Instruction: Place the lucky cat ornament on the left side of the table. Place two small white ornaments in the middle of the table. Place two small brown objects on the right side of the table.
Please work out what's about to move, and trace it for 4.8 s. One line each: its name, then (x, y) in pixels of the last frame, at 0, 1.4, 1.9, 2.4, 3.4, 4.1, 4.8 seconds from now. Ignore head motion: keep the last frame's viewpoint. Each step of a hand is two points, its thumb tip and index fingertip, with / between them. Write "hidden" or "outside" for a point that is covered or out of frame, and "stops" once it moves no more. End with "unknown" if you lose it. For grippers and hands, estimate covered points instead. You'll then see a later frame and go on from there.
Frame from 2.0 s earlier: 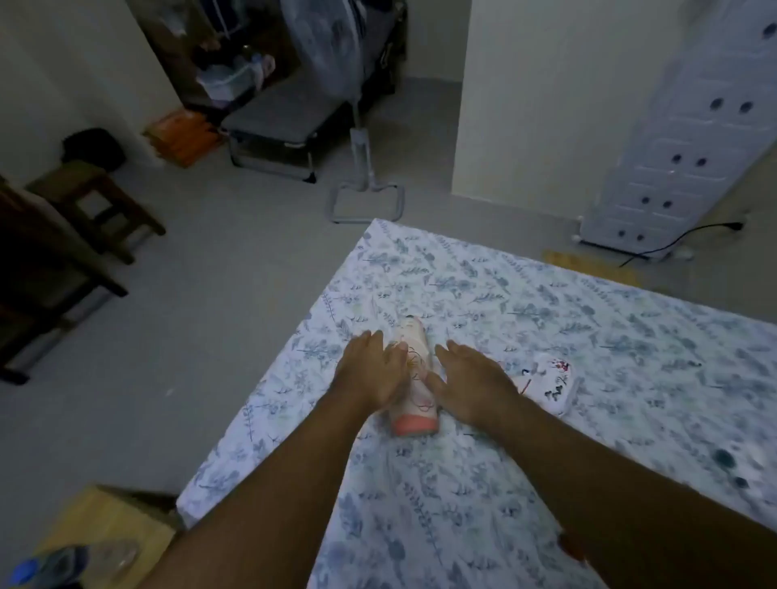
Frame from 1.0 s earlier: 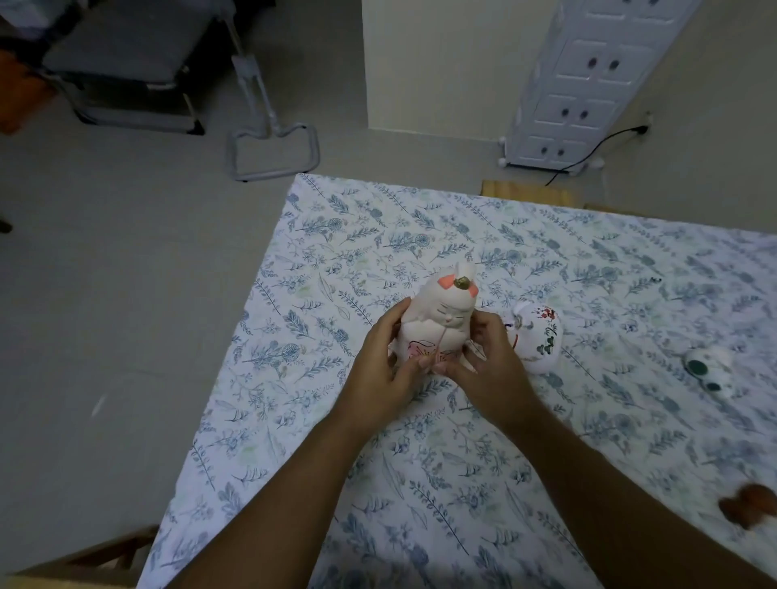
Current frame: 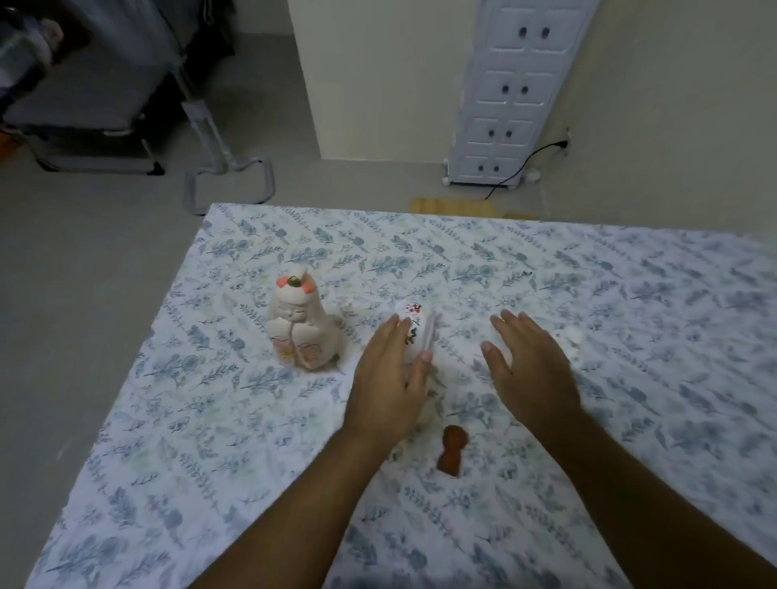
white painted lucky cat ornament: (415, 327) (436, 341) (440, 342) (420, 341) stops
small white figurine: (573, 342) (499, 345) stops
small brown figurine: (453, 449) (453, 449) (453, 449) (453, 449) (573, 422) (579, 349) (561, 354)
small brown figurine: hidden (581, 472) (581, 472) (581, 472) (604, 425) (589, 354) (594, 358)
left hand: (424, 350)/(405, 316) (431, 352)/(432, 323) (435, 349)/(435, 315) (461, 429)/(448, 399) (554, 438)/(551, 409) (564, 364)/(571, 350) (578, 373)/(572, 341)
right hand: (487, 343)/(496, 317) (494, 359)/(492, 338) (498, 363)/(496, 335) (564, 430)/(571, 406) (601, 449)/(608, 412) (587, 367)/(590, 357) (595, 373)/(608, 342)

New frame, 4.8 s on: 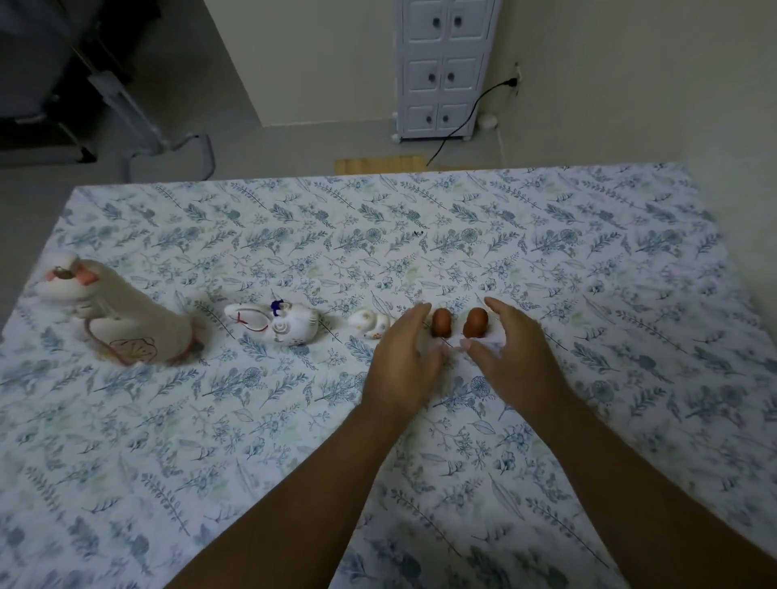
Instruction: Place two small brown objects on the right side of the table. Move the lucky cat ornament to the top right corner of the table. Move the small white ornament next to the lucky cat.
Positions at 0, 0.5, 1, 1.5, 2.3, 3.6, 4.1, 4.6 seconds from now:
tall cream ceramic figurine: (119, 316) (119, 316) (126, 308) (74, 290) (677, 227) (739, 225) (730, 225) (730, 225)
left hand: (439, 344)/(434, 308) (189, 408)/(170, 353) (79, 332)/(68, 291) outside (678, 192)/(690, 180) (738, 199)/(731, 184) (512, 265)/(499, 231) (271, 334)/(243, 275)
right hand: (464, 341)/(483, 304) (252, 386)/(279, 332) (101, 354)/(110, 304) (25, 340)/(48, 262) (670, 249)/(728, 217) (725, 249)/outside (560, 288)/(584, 260) (319, 331)/(342, 288)

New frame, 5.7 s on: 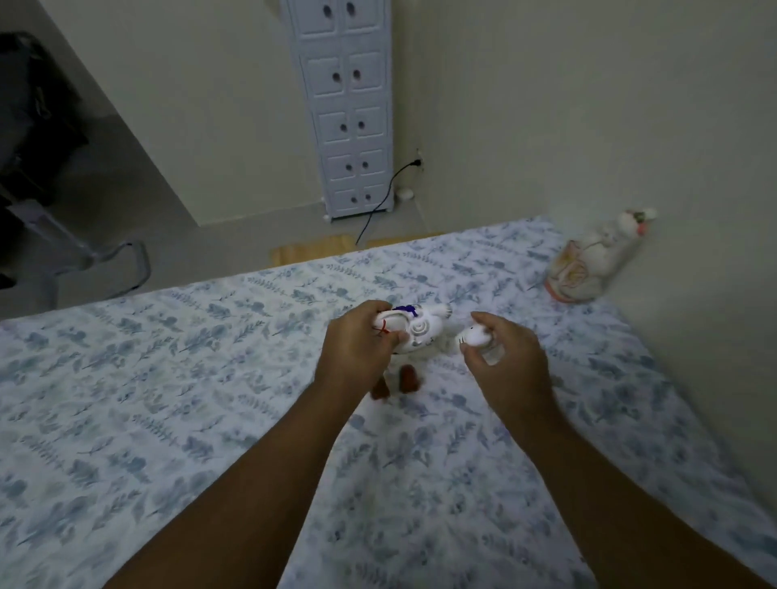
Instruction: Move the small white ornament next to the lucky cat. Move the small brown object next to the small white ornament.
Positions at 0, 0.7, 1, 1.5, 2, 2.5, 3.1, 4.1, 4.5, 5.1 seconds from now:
white painted lucky cat ornament: (413, 325) (589, 322) (585, 323) stops
small white figurine: (477, 338) (605, 369) (599, 367) stops
small brown figurine: (380, 389) (380, 389) (380, 389) (380, 389) (380, 389) (380, 389) (375, 387) (638, 413) stops
small brown figurine: (409, 379) (409, 379) (409, 379) (409, 379) (409, 379) (413, 383) (417, 387) (670, 454) (663, 460) (663, 457)
left hand: (412, 332)/(403, 308) (587, 331)/(575, 312) (581, 339)/(568, 312) (581, 337)/(568, 315) (584, 340)/(564, 313) (462, 366)/(441, 337) (373, 402)/(372, 398) (636, 432)/(649, 410) (646, 441)/(641, 424) (642, 440)/(645, 424)
right hand: (477, 347)/(481, 318) (595, 374)/(611, 356) (592, 371)/(608, 352) (583, 372)/(605, 352) (577, 378)/(599, 357) (517, 381)/(523, 353) (403, 398)/(410, 372) (653, 454)/(674, 434) (649, 467)/(671, 443) (642, 458)/(667, 442)

